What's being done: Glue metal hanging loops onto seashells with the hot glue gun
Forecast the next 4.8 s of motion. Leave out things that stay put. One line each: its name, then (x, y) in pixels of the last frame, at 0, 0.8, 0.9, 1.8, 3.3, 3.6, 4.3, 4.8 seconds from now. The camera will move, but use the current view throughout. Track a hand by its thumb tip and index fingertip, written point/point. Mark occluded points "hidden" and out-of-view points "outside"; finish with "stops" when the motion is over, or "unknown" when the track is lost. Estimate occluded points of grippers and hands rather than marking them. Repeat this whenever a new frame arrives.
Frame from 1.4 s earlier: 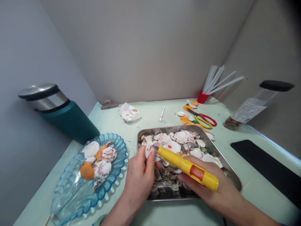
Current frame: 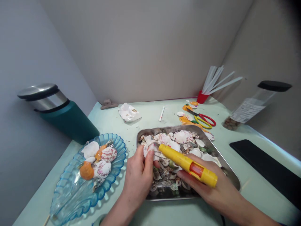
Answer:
right hand: (178, 171)/(178, 170) (178, 173)/(178, 170) (178, 171)/(177, 167) (178, 172)/(177, 167) (178, 169)/(178, 164) (179, 171)/(178, 165) (178, 171)/(178, 167) (180, 171)/(179, 167)

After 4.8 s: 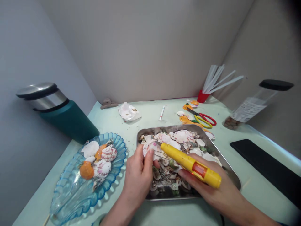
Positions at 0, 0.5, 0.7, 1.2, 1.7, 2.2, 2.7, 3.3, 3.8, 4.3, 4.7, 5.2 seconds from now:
yellow hot glue gun: (190, 163) (188, 168) (189, 165) (188, 168) (188, 168) (187, 170) (187, 170) (188, 170) (188, 170) (187, 171) (187, 169) (186, 171)
right hand: (180, 171)/(180, 167) (179, 174)/(178, 171) (179, 172)/(178, 167) (179, 176)/(178, 171) (180, 176)/(179, 172) (181, 178)/(178, 173) (181, 177)/(175, 169) (180, 178)/(176, 171) stops

